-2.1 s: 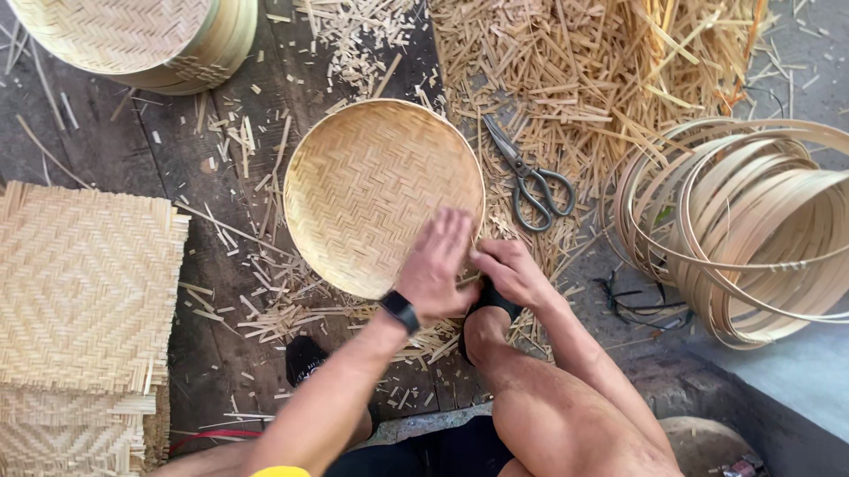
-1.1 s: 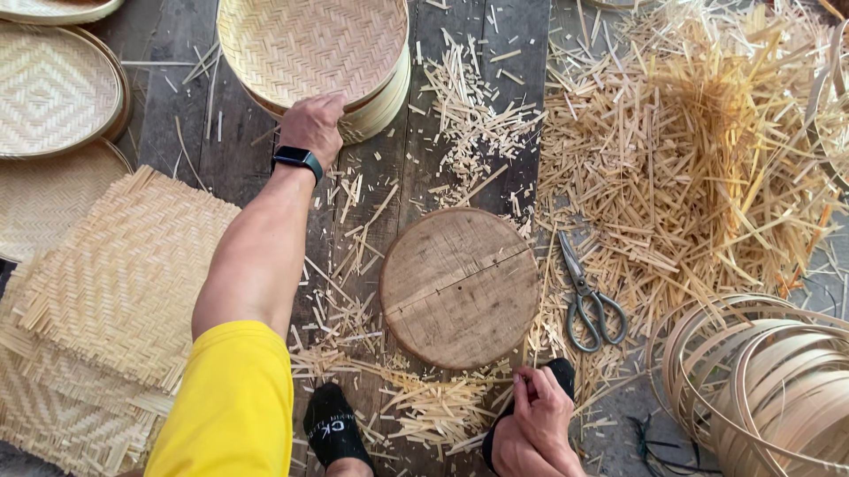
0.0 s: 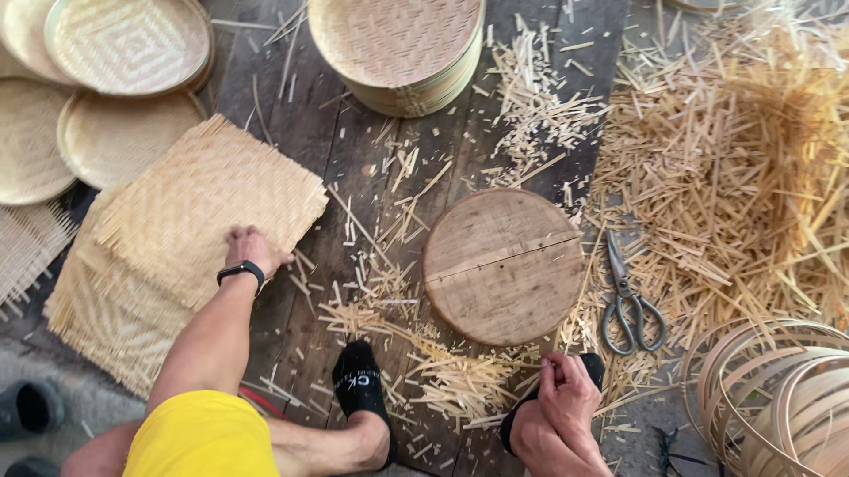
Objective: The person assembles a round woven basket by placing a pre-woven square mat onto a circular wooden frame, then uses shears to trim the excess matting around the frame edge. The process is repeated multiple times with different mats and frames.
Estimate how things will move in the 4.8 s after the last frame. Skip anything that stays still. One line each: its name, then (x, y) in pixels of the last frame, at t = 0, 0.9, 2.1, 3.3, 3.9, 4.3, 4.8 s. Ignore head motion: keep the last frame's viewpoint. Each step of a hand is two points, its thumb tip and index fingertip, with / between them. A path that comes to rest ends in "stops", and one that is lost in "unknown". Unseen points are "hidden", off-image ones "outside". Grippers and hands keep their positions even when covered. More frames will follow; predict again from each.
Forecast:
woven bamboo mat with diamond pattern: (210, 212) (507, 275) (514, 265) (503, 276) stops
thin bamboo hoop: (835, 427) (835, 427) (835, 427) outside (635, 245) (569, 242) (537, 301)
left hand: (292, 258)/(253, 228) (488, 384)/(493, 345) (436, 271)/(426, 273) (402, 265)/(370, 227) (428, 192)/(457, 204) (387, 240)/(419, 276) (409, 228)/(417, 259)
right hand: (546, 361)/(549, 359) (573, 315)/(574, 304) (493, 325)/(509, 282) outside (733, 384)/(810, 331) (811, 247)/(732, 266) (729, 284)/(700, 327)

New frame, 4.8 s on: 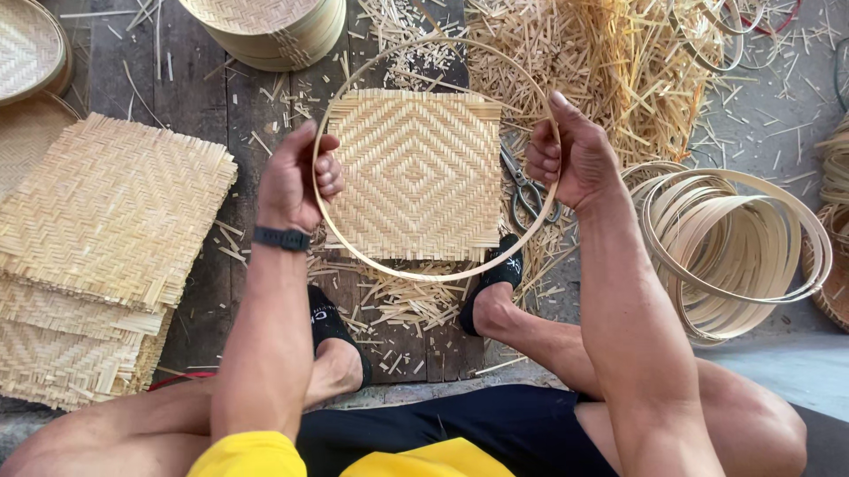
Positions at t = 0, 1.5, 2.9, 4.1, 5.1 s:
woven bamboo mat with diamond pattern: (413, 174) (413, 174) (413, 174) (419, 188) (416, 200)
thin bamboo hoop: (436, 159) (414, 179) (416, 180) (418, 191) (416, 202)
left hand: (314, 125)/(329, 151) (343, 193)/(332, 185) (343, 195)/(337, 194) (409, 123)/(403, 141) (411, 125)/(402, 147)
right hand: (558, 93)/(552, 136) (485, 184)/(493, 178) (484, 183)/(490, 180) (435, 119)/(437, 131) (474, 144)/(466, 168)

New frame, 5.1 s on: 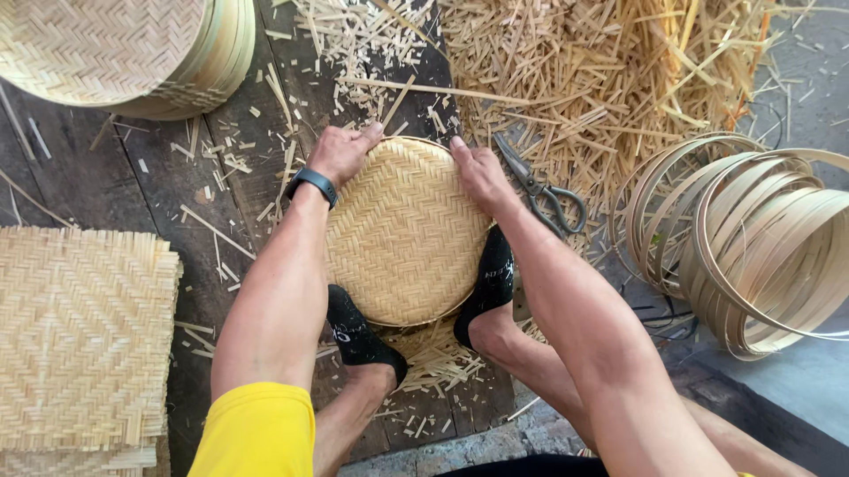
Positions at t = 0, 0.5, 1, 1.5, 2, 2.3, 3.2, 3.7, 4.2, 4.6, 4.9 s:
woven bamboo mat with diamond pattern: (402, 231) (406, 229) (401, 219) (393, 206) (397, 201) (421, 214) (421, 255) (417, 248) (416, 247) (410, 248) (406, 250)
thin bamboo hoop: (402, 231) (406, 229) (401, 221) (393, 209) (397, 201) (421, 214) (421, 255) (417, 248) (415, 247) (410, 248) (406, 250)
round wooden mold: hidden hidden hidden hidden (397, 202) (421, 212) (422, 254) (418, 248) (415, 249) (409, 250) (407, 252)
metal shears: (537, 189) (537, 189) (537, 189) (537, 189) (537, 189) (537, 189) (537, 189) (531, 199) (504, 204) (494, 201) (496, 205)
left hand: (376, 130)/(371, 155) (309, 180)/(326, 220) (304, 154)/(312, 180) (275, 226)/(265, 229) (273, 209)/(294, 196) (271, 207)/(316, 207) (397, 264)/(369, 223) (471, 248)/(424, 193) (465, 256)/(434, 207) (454, 270)/(438, 214) (446, 284)/(453, 231)
right hand: (462, 140)/(456, 167) (323, 158)/(349, 153) (431, 150)/(437, 107) (543, 256)/(551, 226) (504, 156)/(493, 189) (537, 171)/(500, 185) (458, 241)/(456, 209) (536, 240)/(550, 219) (521, 225)/(539, 203) (508, 213)/(529, 193) (502, 217)/(527, 194)

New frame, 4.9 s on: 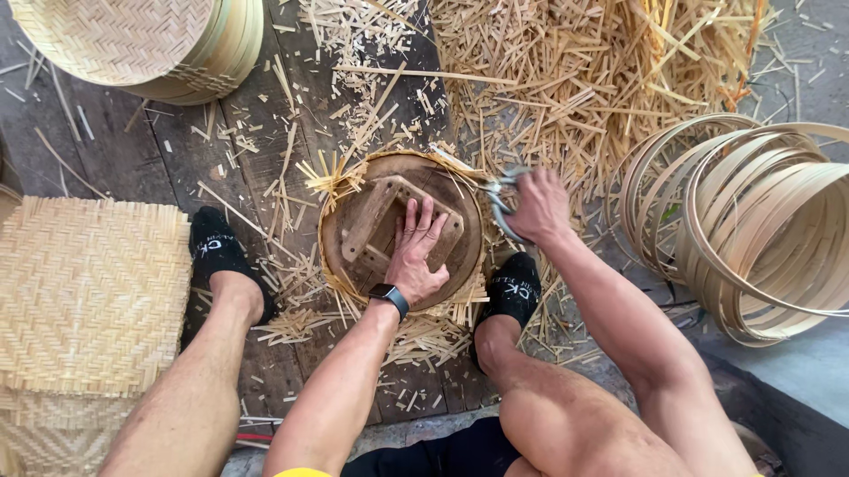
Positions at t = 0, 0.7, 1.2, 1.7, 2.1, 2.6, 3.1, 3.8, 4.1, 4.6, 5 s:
metal shears: (494, 189) (500, 192) (495, 196) (490, 188) (491, 192) (486, 189) (484, 187) (488, 189) (457, 178) stops
left hand: (443, 266)/(447, 211) (424, 272)/(413, 219) (448, 269)/(418, 218) (436, 282)/(419, 227) (422, 304)/(423, 244) (451, 247)/(389, 207) (443, 263)/(406, 207) (419, 293)/(429, 227) (414, 299)/(434, 236) (445, 257)/(397, 213) (435, 279)/(409, 222)
right hand: (500, 202)/(526, 179) (522, 205)/(540, 200) (508, 210)/(530, 199) (495, 201)/(516, 175) (504, 203)/(525, 185) (497, 208)/(517, 182) (496, 205)/(519, 178) (503, 191)/(513, 183) (478, 193)/(497, 164) (487, 195)/(498, 167) (492, 194)/(503, 166)

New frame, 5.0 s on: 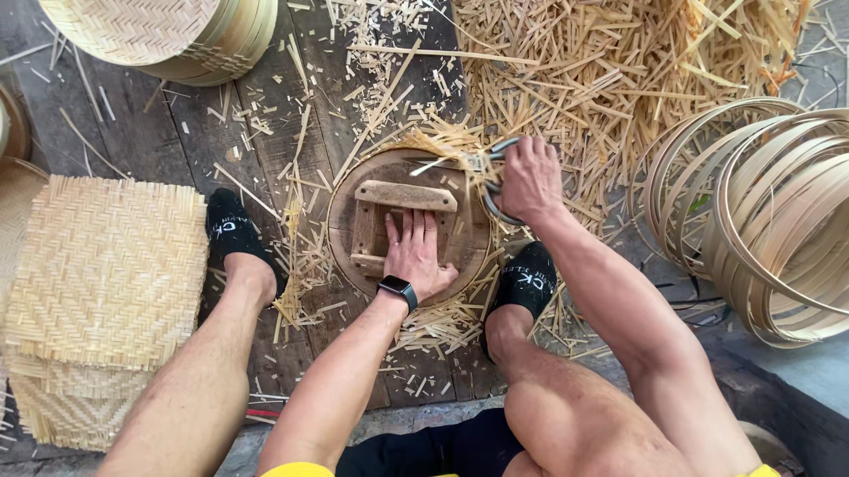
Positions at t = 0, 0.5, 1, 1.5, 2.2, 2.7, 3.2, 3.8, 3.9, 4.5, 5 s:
woven bamboo mat with diamond pattern: (409, 227) (413, 230) (415, 235) (412, 234) (415, 244) (414, 237) (411, 233) (418, 196) (418, 197) (372, 171) (314, 146)
thin bamboo hoop: (409, 227) (413, 230) (415, 235) (412, 234) (416, 243) (415, 236) (411, 233) (418, 196) (418, 197) (378, 171) (312, 146)
round wooden mold: (409, 227) (411, 230) (413, 234) (411, 234) (413, 248) (411, 240) (412, 234) (420, 195) (419, 196) (408, 170) (491, 233)
metal shears: (479, 162) (480, 166) (487, 172) (575, 135) stops
left hand: (449, 267)/(423, 208) (429, 288)/(433, 221) (406, 300)/(441, 240) (418, 291)/(432, 259) (454, 177)/(445, 171) (351, 192)/(349, 192) (337, 245)/(333, 255) (395, 269)/(390, 273) (394, 271)/(389, 277) (358, 218)/(335, 221) (232, 169)/(255, 164)
right hand: (509, 181)/(523, 152) (509, 188)/(524, 159) (512, 191)/(531, 165) (570, 169)/(594, 166) (484, 233)/(493, 240) (478, 246)/(494, 237) (481, 241)/(499, 230) (497, 225)/(502, 224) (497, 227)/(502, 226) (416, 167)/(418, 158) (564, 210)/(522, 179)

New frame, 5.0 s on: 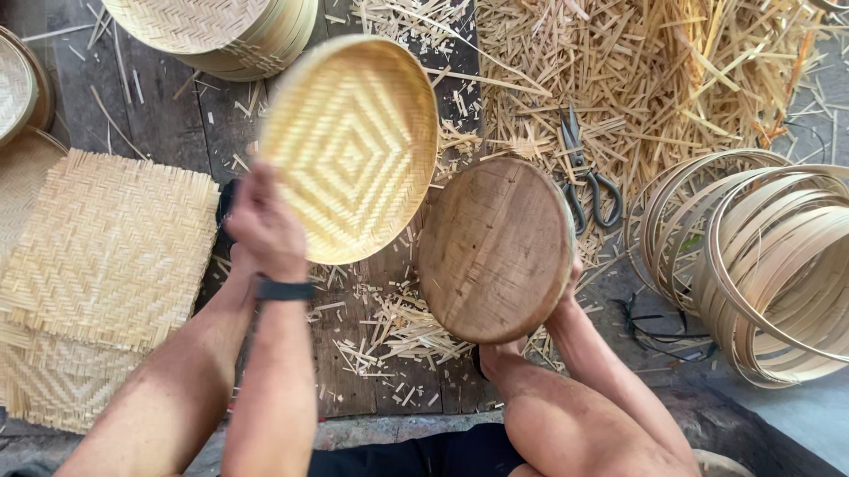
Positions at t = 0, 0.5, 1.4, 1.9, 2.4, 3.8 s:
woven bamboo mat with diamond pattern: (348, 150) (405, 196) (386, 77) outside outside outside
thin bamboo hoop: (348, 150) (406, 196) (384, 77) outside outside outside
round wooden mold: (496, 250) (485, 240) (458, 217) stops
square woven bamboo mat: (110, 250) (110, 250) (110, 250) (110, 250) (110, 250) (16, 113)
left hand: (264, 164)/(281, 163) (304, 151)/(321, 185) (354, 180)/(363, 173) (225, 40)/(240, 21) (227, 68)/(193, 13) outside
right hand: (567, 236)/(528, 204) (543, 243)/(507, 245) (534, 260)/(528, 269) (540, 269)/(536, 286) (538, 250)/(522, 276) (483, 260)/(469, 273)

